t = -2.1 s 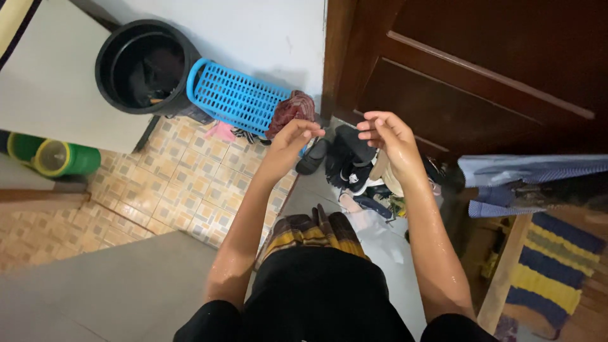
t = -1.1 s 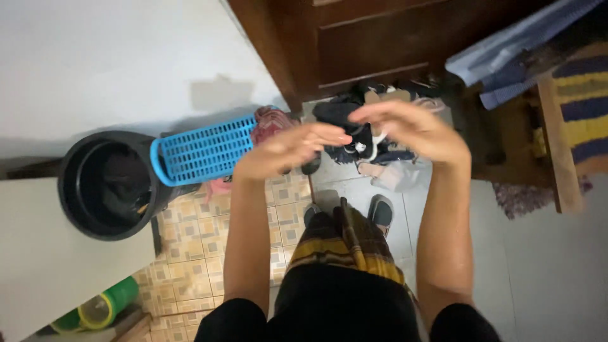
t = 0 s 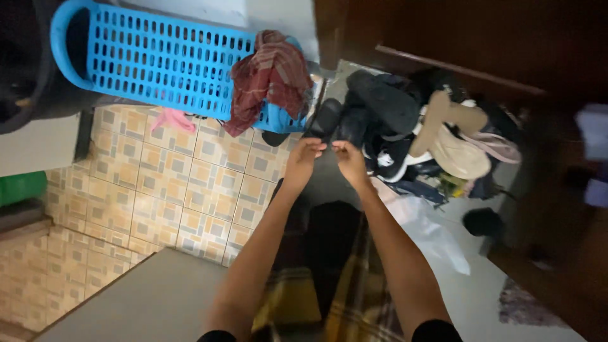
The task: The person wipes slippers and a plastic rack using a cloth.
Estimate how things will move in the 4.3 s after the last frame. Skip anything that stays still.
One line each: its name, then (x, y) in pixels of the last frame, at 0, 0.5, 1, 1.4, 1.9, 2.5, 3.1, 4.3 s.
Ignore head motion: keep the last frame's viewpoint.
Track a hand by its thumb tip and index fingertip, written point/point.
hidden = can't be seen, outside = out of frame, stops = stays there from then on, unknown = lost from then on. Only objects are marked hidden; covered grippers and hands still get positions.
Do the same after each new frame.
dark gray slipper: (324, 120) (335, 126) (353, 130) (416, 146) (368, 119) (365, 116) (364, 115) outside
dark gray slipper: (383, 101) (383, 101) (383, 101) (383, 101) (383, 101) (383, 101) (423, 115) hidden
left hand: (313, 148)/(319, 142) (315, 148)/(319, 141) (341, 170)/(336, 150) (386, 189)/(379, 157) (364, 162)/(350, 142) (347, 146)/(342, 129) (353, 146)/(346, 131) outside
right hand: (338, 152)/(334, 144) (317, 153)/(320, 143) (347, 144)/(349, 132) (486, 194)/(461, 161) (453, 192)/(449, 182) (410, 139)/(410, 133) (399, 134)/(400, 138) outside

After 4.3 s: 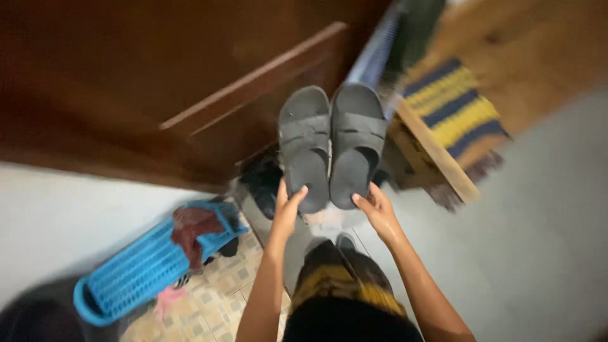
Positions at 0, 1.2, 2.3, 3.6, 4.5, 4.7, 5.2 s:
dark gray slipper: (305, 148) (434, 96) (318, 195) (197, 249) (145, 313) outside outside
dark gray slipper: (356, 145) (464, 98) (450, 93) stops
red plaid cloth: (195, 231) (195, 231) (195, 231) (215, 206) (151, 314) (176, 336) outside
left hand: (306, 189)/(300, 172) (433, 112)/(423, 110) (306, 217)/(323, 198) (197, 265)/(202, 254) (173, 330)/(174, 296) outside/(177, 320) outside
right hand: (355, 197)/(353, 184) (460, 123)/(459, 123) (348, 205)/(340, 192) (235, 200)/(221, 192) (185, 309)/(169, 300) (213, 321)/(197, 322) outside

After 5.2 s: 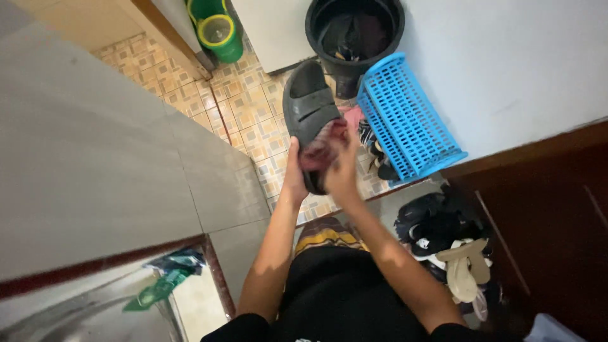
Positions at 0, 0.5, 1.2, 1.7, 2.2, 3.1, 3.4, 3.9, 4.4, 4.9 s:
dark gray slipper: (310, 119) (413, 121) (481, 153) (445, 174) (445, 152) (458, 186) (460, 217) (493, 223) (547, 312) outside
red plaid cloth: (325, 147) (403, 172) (499, 199) (486, 177) (432, 163) (468, 219) (485, 248) (504, 272) outside outside
left hand: (289, 136)/(324, 129) (388, 145)/(428, 159) (465, 180)/(457, 161) (439, 200)/(439, 163) (413, 184)/(410, 151) (436, 188)/(447, 198) (445, 214)/(448, 220) (455, 226)/(473, 249) (531, 296)/(541, 320) (587, 311)/(585, 332)
right hand: (334, 159)/(330, 135) (409, 192)/(410, 173) (496, 223)/(510, 207) (491, 177)/(488, 165) (444, 173)/(447, 166) (432, 224)/(452, 216) (460, 247)/(471, 243) (459, 288)/(475, 277) outside outside

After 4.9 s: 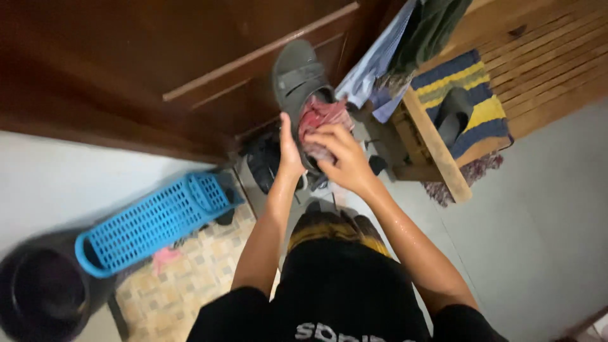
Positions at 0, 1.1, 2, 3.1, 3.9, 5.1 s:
dark gray slipper: (302, 97) (301, 104) (255, 183) (291, 200) (262, 196) (196, 292)
red plaid cloth: (324, 123) (327, 118) (280, 200) (298, 182) (290, 183) (239, 311)
left hand: (281, 117)/(308, 108) (284, 127)/(319, 109) (259, 212)/(277, 185) (320, 210)/(269, 205) (277, 217)/(282, 185) (211, 319)/(221, 283)
right hand: (327, 160)/(315, 138) (337, 143)/(321, 131) (289, 224)/(272, 225) (287, 158)/(274, 150) (323, 191)/(304, 180) (271, 307)/(249, 317)

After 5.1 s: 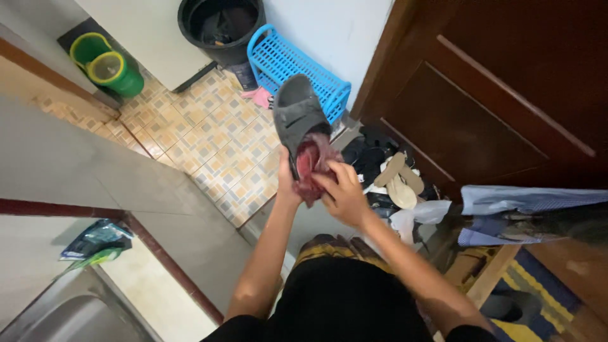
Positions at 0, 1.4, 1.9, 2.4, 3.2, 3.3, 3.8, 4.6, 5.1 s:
dark gray slipper: (301, 125) (348, 74) (309, 83) (275, 65) (251, 35) (262, 44) (319, 27) (358, 74) (359, 75)
red plaid cloth: (314, 165) (355, 86) (333, 77) (290, 80) (258, 51) (283, 55) (319, 14) (373, 62) (386, 62)
left hand: (281, 148)/(313, 143) (344, 101)/(338, 88) (299, 99)/(322, 90) (272, 90)/(294, 78) (240, 59)/(260, 54) (258, 66)/(268, 57) (310, 77)/(292, 33) (347, 104)/(346, 62) (345, 104)/(350, 45)
right hand: (325, 192)/(316, 175) (359, 108)/(354, 105) (337, 93)/(335, 86) (304, 98)/(299, 79) (270, 70)/(274, 41) (281, 55)/(291, 32) (302, 43)/(307, 25) (365, 85)/(372, 58) (385, 74)/(394, 52)

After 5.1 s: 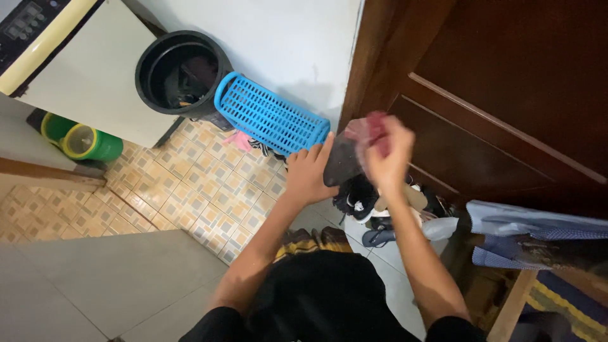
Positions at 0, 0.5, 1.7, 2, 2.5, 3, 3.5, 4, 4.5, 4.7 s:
dark gray slipper: (344, 158) (316, 125) (301, 118) (281, 124) (303, 112) (272, 126) (272, 122) (270, 121) (297, 141) (286, 146)
red plaid cloth: (371, 137) (311, 152) (309, 158) (302, 163) (317, 146) (297, 153) (305, 129) (290, 159) (328, 109) (305, 131)
left hand: (335, 188)/(326, 131) (316, 178)/(279, 134) (286, 150)/(309, 141) (271, 149)/(306, 137) (288, 141)/(305, 131) (266, 149)/(275, 134) (267, 144)/(279, 132) (271, 160)/(275, 133) (283, 179)/(279, 138) (277, 181)/(275, 138)
right hand: (372, 149)/(378, 126) (323, 169)/(319, 153) (312, 164)/(319, 143) (317, 158)/(318, 141) (304, 169)/(309, 150) (301, 163)/(304, 148) (303, 151)/(310, 136) (309, 173)/(297, 160) (322, 125)/(324, 108) (317, 143)/(312, 131)

